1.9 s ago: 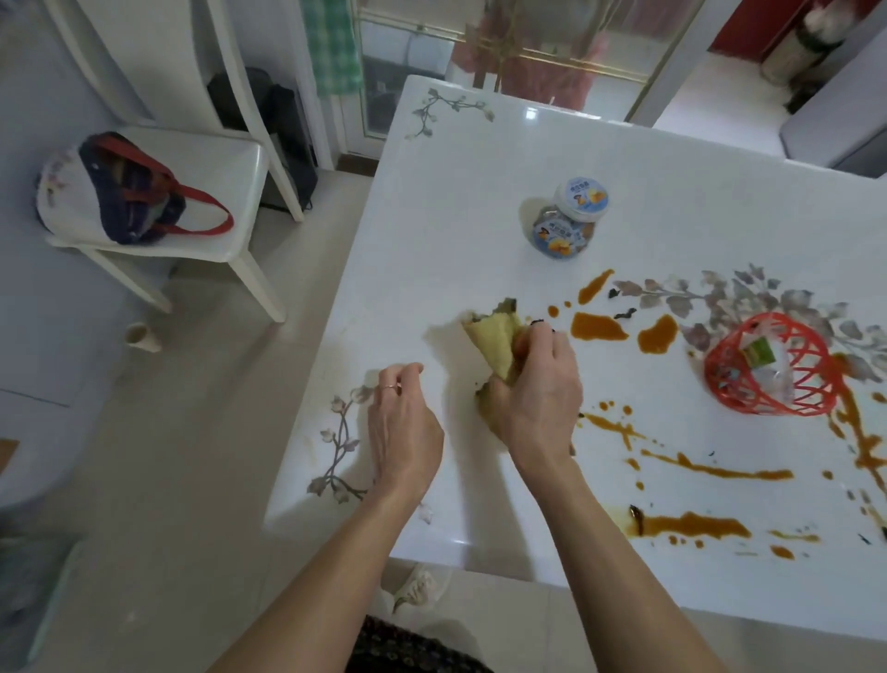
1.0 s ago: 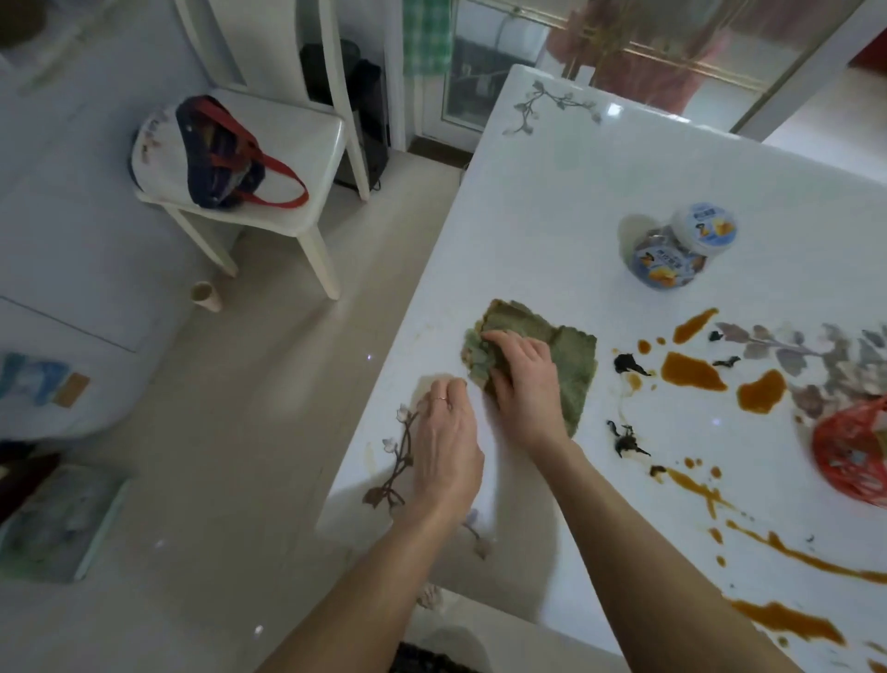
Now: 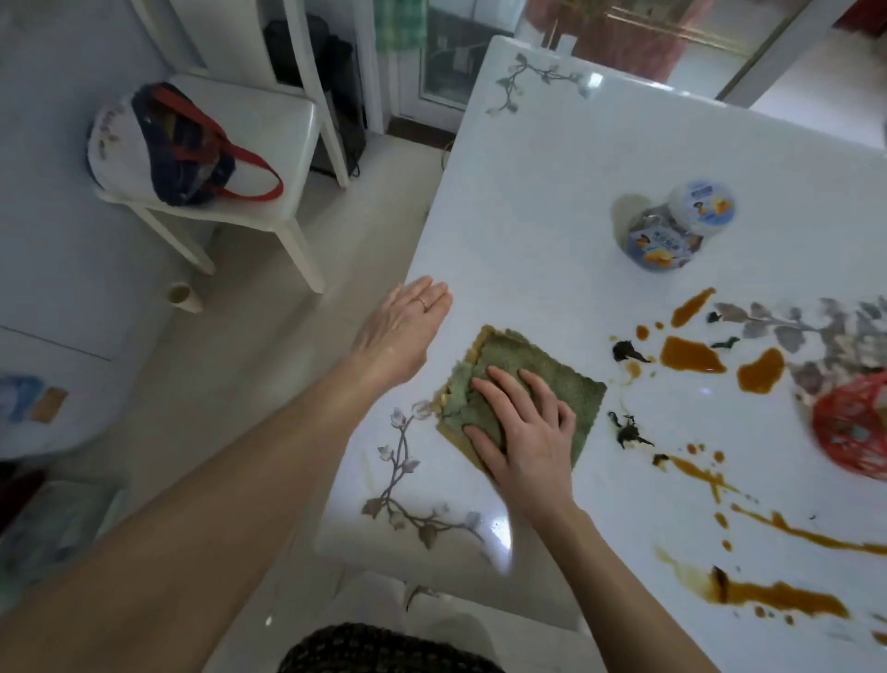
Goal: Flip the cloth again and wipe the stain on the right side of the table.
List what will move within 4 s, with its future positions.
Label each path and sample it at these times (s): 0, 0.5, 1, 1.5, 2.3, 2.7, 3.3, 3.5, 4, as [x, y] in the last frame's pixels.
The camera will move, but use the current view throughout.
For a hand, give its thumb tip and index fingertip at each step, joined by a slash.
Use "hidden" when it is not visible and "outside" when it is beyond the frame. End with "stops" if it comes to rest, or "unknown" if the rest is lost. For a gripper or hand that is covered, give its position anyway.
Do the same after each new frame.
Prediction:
olive green cloth: [521, 397] [471, 396] [430, 416] [500, 471] [536, 514] [559, 441] [565, 304] [589, 338] [485, 499]
left hand: [410, 322]/[451, 278] [445, 300]/[488, 273] [447, 303]/[479, 276] [451, 325]/[480, 295] [453, 403]/[466, 357] [486, 428]/[472, 363] [472, 435]/[470, 358] [471, 432]/[471, 356] [449, 414]/[472, 358]
right hand: [470, 422]/[481, 382] [424, 403]/[440, 365] [380, 433]/[383, 395] [441, 495]/[450, 459] [486, 518]/[495, 489] [518, 453]/[522, 405] [529, 289]/[539, 257] [547, 329]/[566, 295] [445, 529]/[445, 480]

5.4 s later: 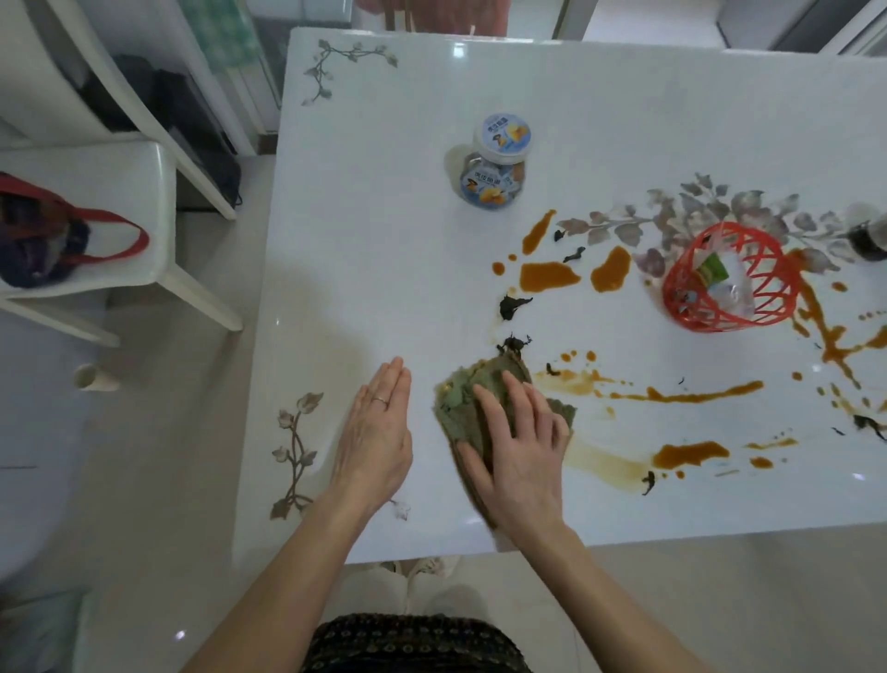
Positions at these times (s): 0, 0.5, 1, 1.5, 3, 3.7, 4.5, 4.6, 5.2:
olive green cloth: [499, 413] [562, 353] [574, 362] [480, 308] [542, 241] [570, 268] [574, 207] [593, 202] [608, 303]
left hand: [396, 413]/[402, 355] [402, 389]/[406, 338] [410, 383]/[413, 332] [405, 374]/[414, 322] [470, 275]/[485, 228] [473, 275]/[490, 233] [483, 275]/[497, 232] stops
right hand: [468, 437]/[483, 389] [532, 364]/[553, 328] [549, 374]/[567, 340] [455, 323]/[449, 292] [524, 240]/[523, 211] [553, 265]/[566, 232] [552, 213]/[551, 176] [576, 200]/[572, 167] [574, 290]/[606, 269]

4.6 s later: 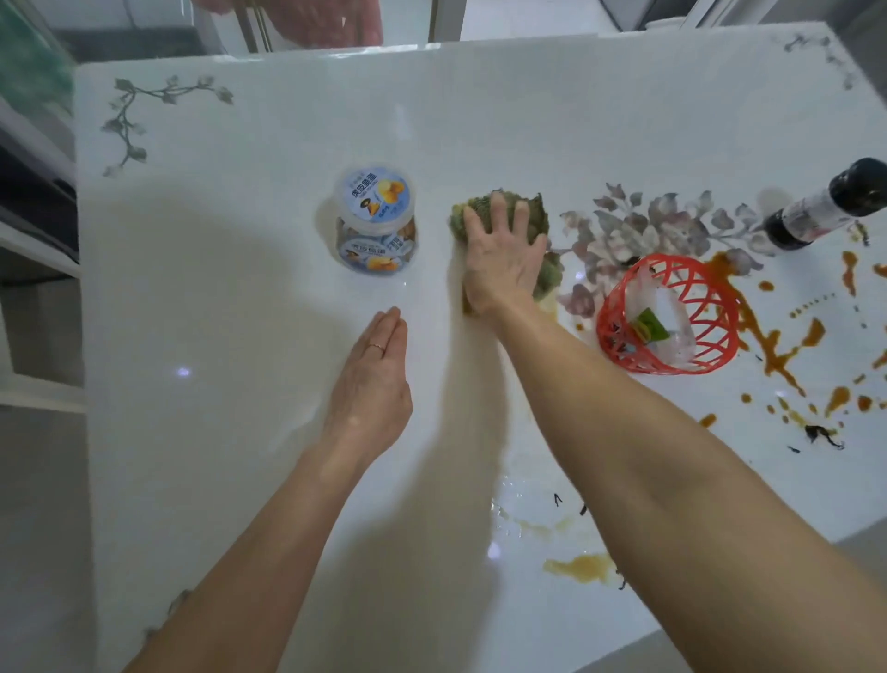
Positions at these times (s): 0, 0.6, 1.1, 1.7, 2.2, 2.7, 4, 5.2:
olive green cloth: [504, 247] [542, 368] [549, 423] [560, 401] [528, 398] [534, 407] [551, 253] [583, 434]
left hand: [391, 366]/[397, 311] [398, 367]/[394, 310] [404, 373]/[396, 312] [404, 375]/[398, 313] [401, 376]/[397, 313] [397, 383]/[400, 321] [417, 400]/[405, 329] [424, 422]/[420, 356]
right hand: [484, 249]/[473, 208] [502, 360]/[532, 325] [512, 411]/[536, 370] [522, 395]/[531, 352] [493, 393]/[497, 348] [500, 406]/[499, 359] [526, 229]/[534, 200] [569, 413]/[581, 371]

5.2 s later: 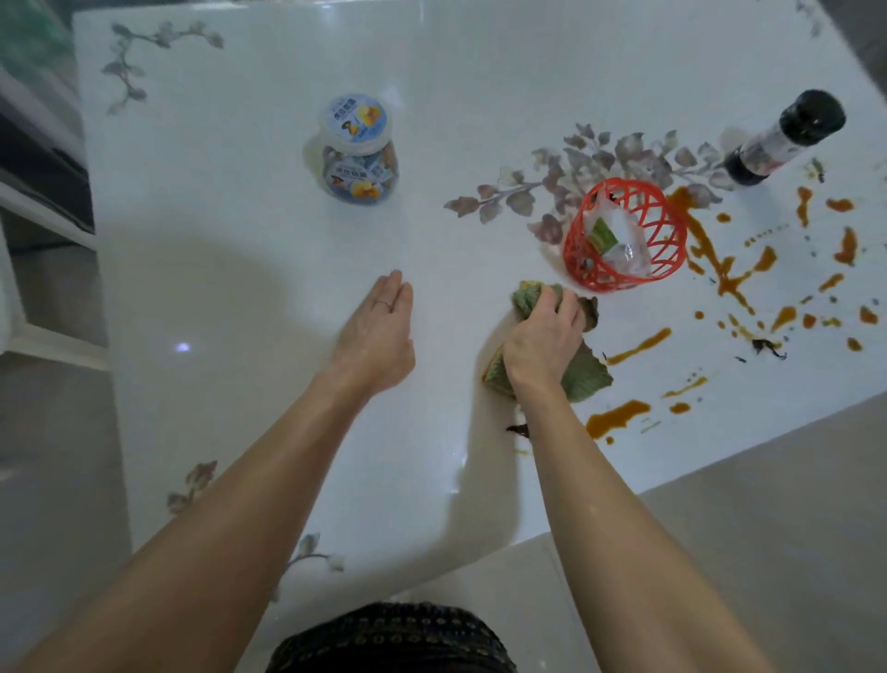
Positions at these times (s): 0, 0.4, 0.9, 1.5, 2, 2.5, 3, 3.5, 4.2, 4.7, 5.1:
olive green cloth: [549, 344] [547, 339] [492, 380] [466, 441] [519, 433] [548, 433] [590, 403] [588, 369] [656, 350] [658, 361] [688, 346]
left hand: [406, 331]/[401, 273] [404, 369]/[396, 316] [404, 388]/[376, 341] [390, 386]/[378, 360] [447, 446]/[426, 408] [459, 449]/[427, 410] [509, 451]/[462, 403] [527, 421]/[490, 377] [572, 406]/[535, 363] [611, 390]/[570, 357] [607, 393]/[567, 359]
right hand: [536, 325]/[548, 289] [541, 320]/[530, 282] [464, 364]/[454, 326] [436, 474]/[408, 443] [488, 465]/[467, 438] [522, 461]/[500, 437] [570, 428]/[548, 402] [560, 384]/[545, 354] [637, 337]/[624, 309] [639, 365]/[616, 340] [668, 349]/[646, 323]

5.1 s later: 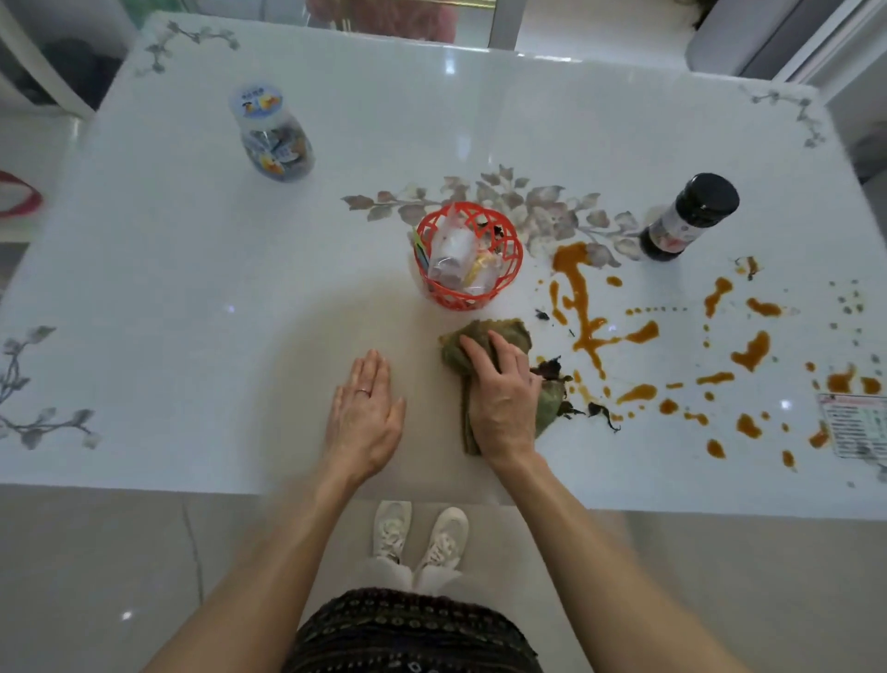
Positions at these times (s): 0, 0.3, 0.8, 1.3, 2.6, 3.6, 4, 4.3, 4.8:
olive green cloth: [502, 379] [523, 384] [551, 385] [544, 397] [472, 395] [576, 334] [556, 306] [554, 289] [522, 298]
red plastic basket with packets: [467, 255] [467, 255] [467, 255] [467, 255] [467, 255] [467, 255] [467, 255] [462, 252] [427, 247]
left hand: [399, 393]/[381, 351] [400, 392]/[381, 352] [409, 399]/[386, 356] [437, 405]/[414, 356] [389, 409]/[394, 360] [464, 370]/[470, 320] [469, 365]/[476, 319] [481, 356]/[488, 308] [482, 355]/[488, 315]
right hand: [478, 374]/[468, 344] [509, 388]/[495, 357] [538, 387]/[522, 350] [527, 415]/[509, 380] [448, 408]/[426, 382] [557, 330]/[552, 290] [526, 310]/[517, 265] [525, 294]/[514, 250] [499, 310]/[482, 283]

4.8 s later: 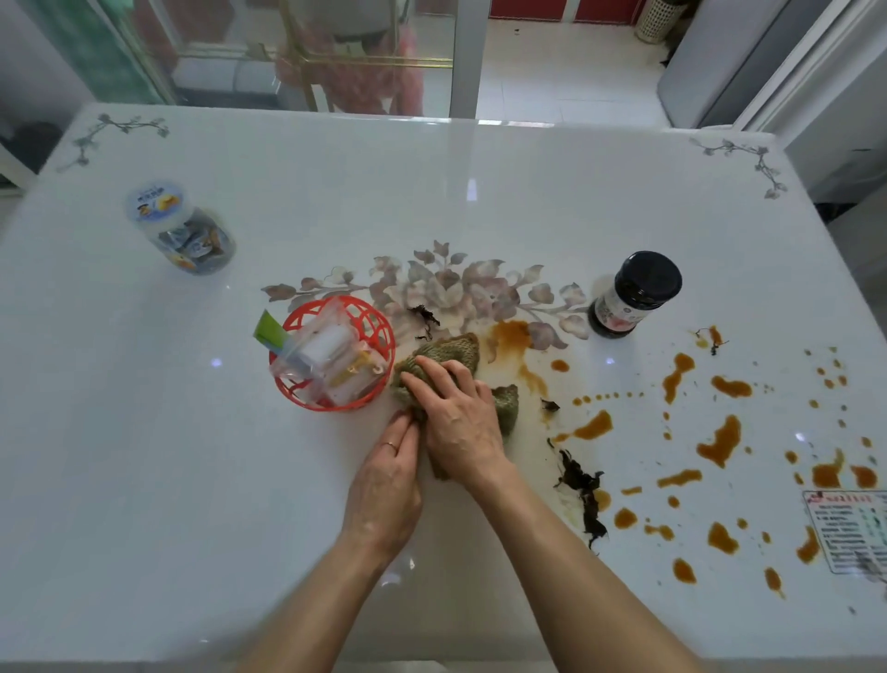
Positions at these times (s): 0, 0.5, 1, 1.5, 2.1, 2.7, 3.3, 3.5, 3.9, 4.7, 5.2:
olive green cloth: [452, 394] [487, 389] [441, 324] [502, 375] [525, 414] [544, 444] [533, 482] [537, 500] [590, 500] [685, 514] [644, 478]
left hand: [403, 467]/[413, 416] [398, 467]/[411, 417] [430, 468]/[414, 398] [427, 464]/[412, 397] [428, 471]/[415, 398] [430, 465]/[416, 400] [412, 481]/[422, 418] [426, 490]/[426, 421] [440, 491]/[445, 426] [466, 500]/[465, 441] [456, 499]/[464, 438]
right hand: [423, 412]/[409, 378] [461, 399]/[446, 356] [412, 334]/[396, 303] [479, 382]/[479, 336] [496, 425]/[497, 368] [523, 462]/[512, 393] [501, 527]/[484, 457] [518, 550]/[487, 498] [583, 548]/[542, 498] [680, 556]/[640, 517] [616, 508]/[590, 472]

